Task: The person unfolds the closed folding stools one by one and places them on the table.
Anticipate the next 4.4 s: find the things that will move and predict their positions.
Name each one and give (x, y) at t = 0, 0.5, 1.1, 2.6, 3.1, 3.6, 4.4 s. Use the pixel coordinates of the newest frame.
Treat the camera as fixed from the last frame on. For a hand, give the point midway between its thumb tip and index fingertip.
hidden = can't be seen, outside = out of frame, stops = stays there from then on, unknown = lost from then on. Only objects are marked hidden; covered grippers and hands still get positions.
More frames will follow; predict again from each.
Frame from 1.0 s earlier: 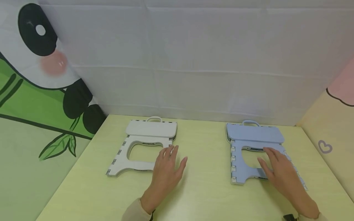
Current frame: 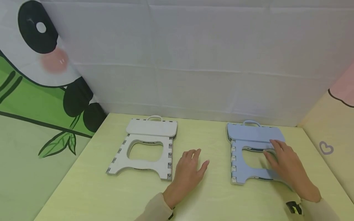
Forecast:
left hand: (198, 155) (208, 155) (218, 159) (236, 158) (238, 160) (236, 160) (231, 157)
right hand: (261, 146) (265, 145) (269, 146) (272, 147) (271, 147) (271, 148) (270, 155)

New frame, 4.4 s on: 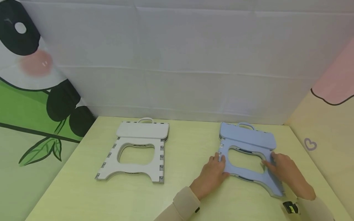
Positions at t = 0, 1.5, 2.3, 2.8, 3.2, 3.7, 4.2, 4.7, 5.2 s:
blue folding stool: (247, 153) (241, 159) stops
left hand: (221, 164) (208, 161) (206, 160) (214, 159) (222, 162) (231, 167) (234, 170) (237, 173) (244, 178)
right hand: (261, 161) (255, 170) (252, 174) (257, 168) (259, 158) (260, 151) (260, 147) (257, 142) (256, 140)

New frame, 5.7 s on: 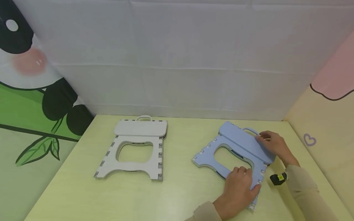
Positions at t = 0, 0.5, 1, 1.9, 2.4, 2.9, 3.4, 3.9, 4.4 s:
left hand: (249, 179) (256, 183) (252, 182) (246, 182) (242, 182) (236, 180) (232, 177) (229, 177) (225, 176)
right hand: (252, 135) (251, 134) (248, 132) (252, 135) (254, 137) (258, 140) (260, 143) (261, 146) (263, 147)

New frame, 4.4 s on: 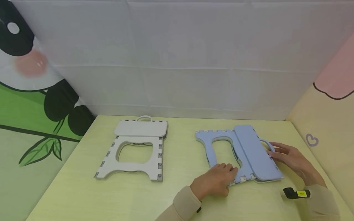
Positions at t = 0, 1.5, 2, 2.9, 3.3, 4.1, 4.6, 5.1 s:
blue folding stool: (238, 153) (242, 151) (244, 148) (249, 144) (250, 142) (252, 141) stops
left hand: (225, 177) (229, 175) (231, 173) (234, 170) (236, 170) stops
right hand: (264, 148) (272, 143) (276, 138) (280, 128) (282, 125) (283, 121) (281, 119) (280, 118)

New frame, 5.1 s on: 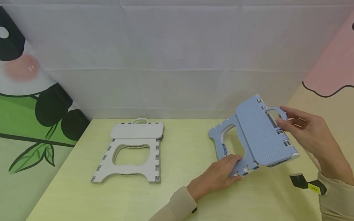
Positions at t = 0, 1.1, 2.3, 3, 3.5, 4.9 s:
right hand: (273, 114) (276, 112) (270, 108) (267, 108) (264, 107) (256, 104)

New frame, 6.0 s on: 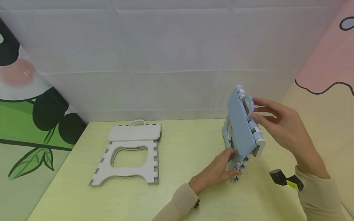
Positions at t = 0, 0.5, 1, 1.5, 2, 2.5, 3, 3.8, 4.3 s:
right hand: (247, 108) (252, 116) (252, 123) (253, 130) (251, 136) (248, 141) (245, 147) (241, 154) (241, 156)

